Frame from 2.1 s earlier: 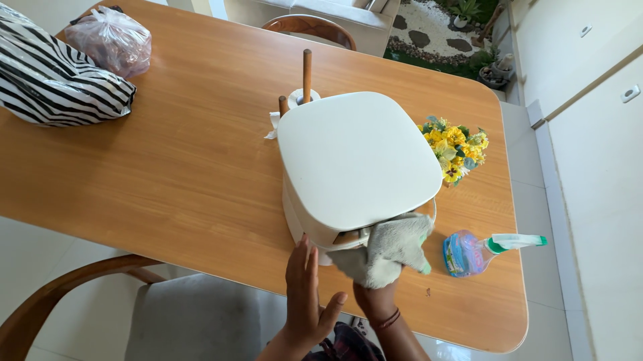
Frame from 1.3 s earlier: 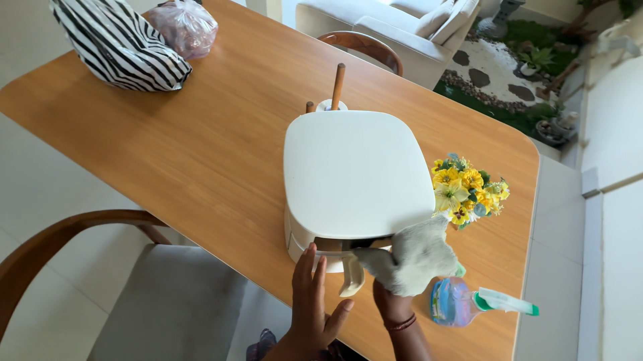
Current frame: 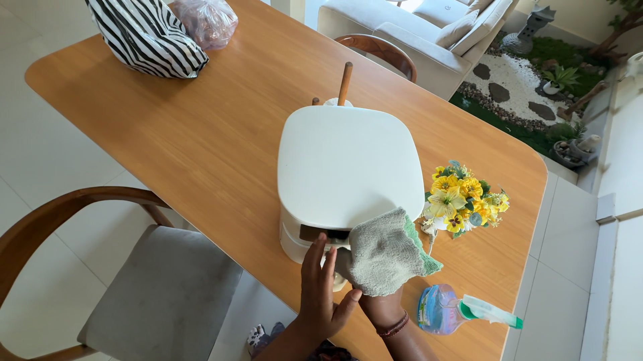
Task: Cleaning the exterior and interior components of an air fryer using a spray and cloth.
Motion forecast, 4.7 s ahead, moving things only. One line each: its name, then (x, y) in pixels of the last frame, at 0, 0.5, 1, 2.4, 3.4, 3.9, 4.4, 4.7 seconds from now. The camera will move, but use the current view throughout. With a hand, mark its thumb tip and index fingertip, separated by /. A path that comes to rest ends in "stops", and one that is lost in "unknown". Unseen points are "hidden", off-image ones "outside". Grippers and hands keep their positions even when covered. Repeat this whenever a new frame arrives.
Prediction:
grey-green cleaning cloth: (385, 253) (363, 250) (361, 249) (335, 241) (295, 207) (307, 192) (296, 209) (290, 215)
left hand: (359, 290)/(330, 245) (345, 290)/(317, 250) (345, 294)/(316, 252) (315, 299)/(298, 260) (288, 249)/(302, 218) (302, 171)/(292, 151) (288, 232)/(288, 215) (286, 265)/(290, 251)
right hand: (349, 262)/(356, 237) (331, 266)/(335, 249) (336, 269)/(339, 249) (308, 255)/(313, 231) (278, 226)/(268, 204) (303, 251)/(312, 244) (331, 263)/(354, 253) (329, 259)/(357, 252)

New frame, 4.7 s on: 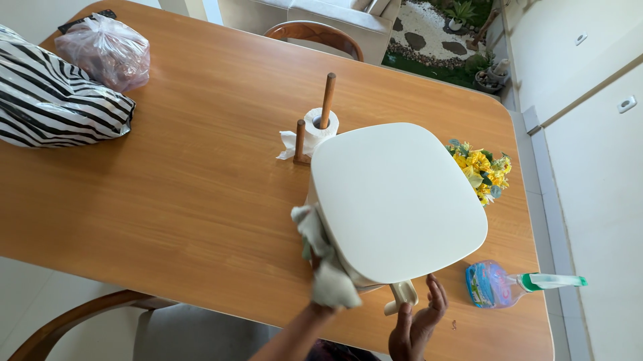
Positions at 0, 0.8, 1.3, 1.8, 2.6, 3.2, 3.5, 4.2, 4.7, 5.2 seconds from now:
grey-green cleaning cloth: (325, 259) (323, 278) (308, 261) (314, 283) (340, 334) (391, 308) (407, 297) (408, 298) (406, 298) (396, 303)
left hand: (347, 317)/(344, 300) (338, 292)/(337, 285) (339, 305)/(333, 291) (333, 295)/(328, 281) (336, 354)/(340, 343) (391, 303)/(391, 303) (397, 286)/(395, 282) (401, 289)/(400, 285) (395, 287)/(394, 285) (404, 311)/(399, 299)
right hand: (407, 301)/(433, 282) (407, 295)/(426, 276) (396, 298)/(410, 280) (397, 307)/(407, 288) (415, 315)/(429, 294) (402, 349)/(403, 347) (399, 348)/(398, 343) (404, 342)/(400, 333) (407, 338)/(401, 334) (411, 322)/(398, 329)

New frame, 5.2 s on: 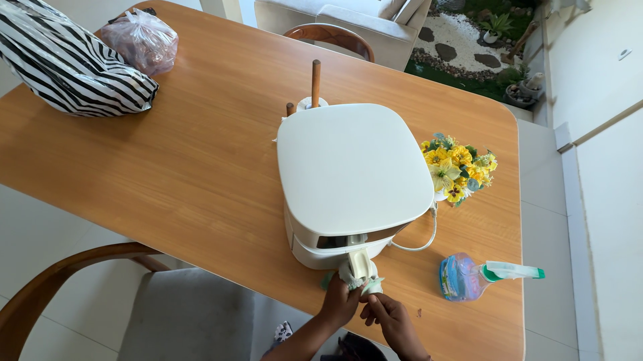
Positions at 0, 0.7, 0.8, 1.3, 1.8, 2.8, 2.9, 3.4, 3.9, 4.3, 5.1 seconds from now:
grey-green cleaning cloth: (360, 278) (361, 277) (361, 277) (360, 268) (365, 269) (364, 270) (364, 272) (368, 267) (367, 272) (358, 276) (353, 289)
left hand: (366, 285)/(364, 275) (362, 288)/(361, 274) (363, 287)/(361, 273) (363, 267)/(361, 272) (355, 256)/(360, 268) (360, 264)/(361, 279) (356, 262)/(360, 277) (356, 255)/(362, 266) (361, 268)/(363, 274) (355, 284)/(358, 272) (356, 290)/(353, 280)
right hand: (372, 297)/(360, 304) (364, 297)/(357, 301) (363, 296)/(356, 299) (358, 296)/(351, 297) (351, 290)/(346, 297) (356, 295)/(352, 301) (356, 294)/(350, 298) (356, 293)/(350, 296) (359, 292)/(355, 301) (360, 297)/(356, 299) (356, 301)/(356, 306)

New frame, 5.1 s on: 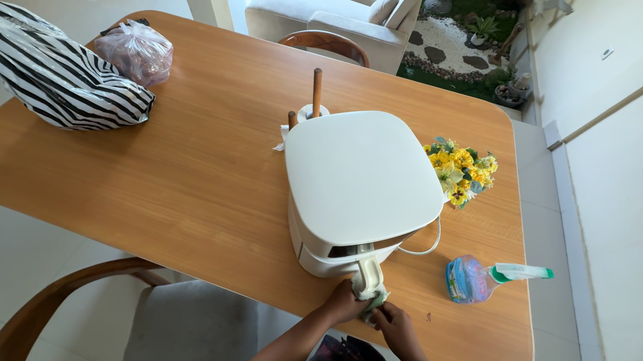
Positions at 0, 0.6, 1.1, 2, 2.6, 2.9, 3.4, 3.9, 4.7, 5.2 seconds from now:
grey-green cleaning cloth: (370, 298) (350, 311) (411, 300) (440, 215) (415, 252) (424, 244) (415, 274) (413, 281) (395, 283) (413, 301)
white air fryer body: (362, 186) (362, 186) (362, 186) (362, 186) (362, 186) (361, 191) (366, 202) (365, 190) stops
left hand: (373, 298)/(369, 289) (355, 305)/(347, 299) outside/(404, 306) (344, 305)/(336, 281) (322, 292)/(294, 258) (316, 261)/(292, 231) (301, 265)/(288, 227) (313, 275)/(286, 237) (421, 323)/(415, 287) (396, 307)/(394, 277)
right hand: (373, 309)/(372, 315) (400, 311)/(396, 310) (414, 304)/(405, 291) (421, 215)/(431, 204) (410, 244)/(411, 226) (430, 183)/(414, 185) (401, 224)/(401, 205) (384, 268)/(396, 240) (381, 279)/(376, 269) (443, 304)/(448, 290)

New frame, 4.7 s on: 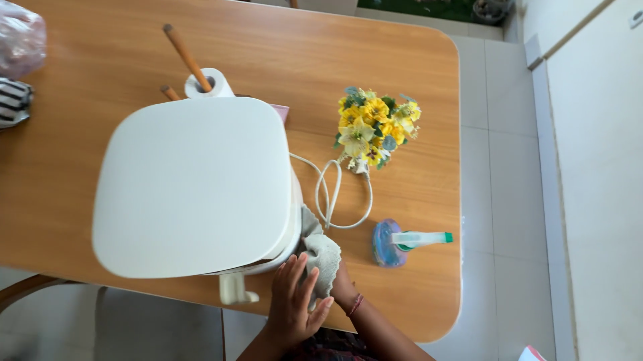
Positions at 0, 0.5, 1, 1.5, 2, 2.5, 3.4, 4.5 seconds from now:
grey-green cleaning cloth: (320, 256) (334, 272) (332, 277) (316, 276) (315, 271) (322, 273) (340, 269) (304, 175)
spray bottle with green nozzle: (397, 243) (397, 243) (397, 242) (340, 289) (343, 276) (380, 250) (407, 257) (407, 257)
left hand: (329, 299)/(312, 268) (317, 280)/(315, 251) (325, 283)/(327, 263) (310, 279)/(313, 263) (311, 276)/(314, 262) (315, 275)/(320, 265) (326, 266)/(341, 263) (274, 273)/(243, 248)
right hand: (305, 254)/(301, 244) (367, 269)/(375, 254) (393, 232)/(417, 218) (322, 284)/(322, 265) (323, 264)/(331, 257) (365, 231)/(376, 219) (396, 297)/(404, 296) (299, 161)/(304, 164)

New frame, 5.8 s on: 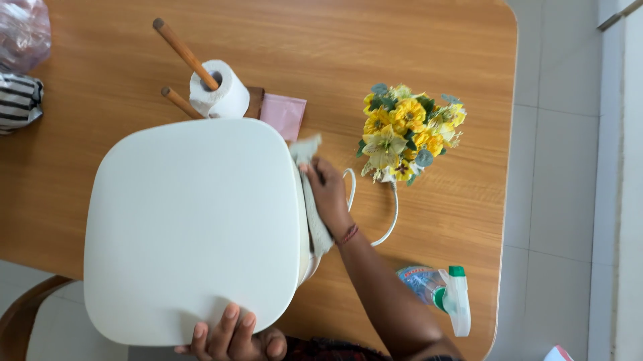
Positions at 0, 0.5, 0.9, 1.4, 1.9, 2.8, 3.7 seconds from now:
grey-green cleaning cloth: (311, 191) (308, 193) (316, 233) (317, 257) (307, 289) (335, 262) (340, 320)
air fryer basket with handle: (236, 303) (236, 303) (236, 303) (236, 303) (236, 303) (252, 293) (255, 304)
left hand: (268, 351)/(247, 308) (274, 356)/(250, 315) (278, 346)/(252, 298) (286, 355)/(247, 287) (291, 360)/(246, 287) (243, 310)/(265, 305) (254, 359)/(272, 359)
right hand: (303, 169)/(307, 174) (300, 169)/(301, 169) (309, 246)/(308, 233) (306, 264)/(303, 246) (290, 263)/(289, 258) (337, 262)/(340, 251) (352, 310)/(355, 296)

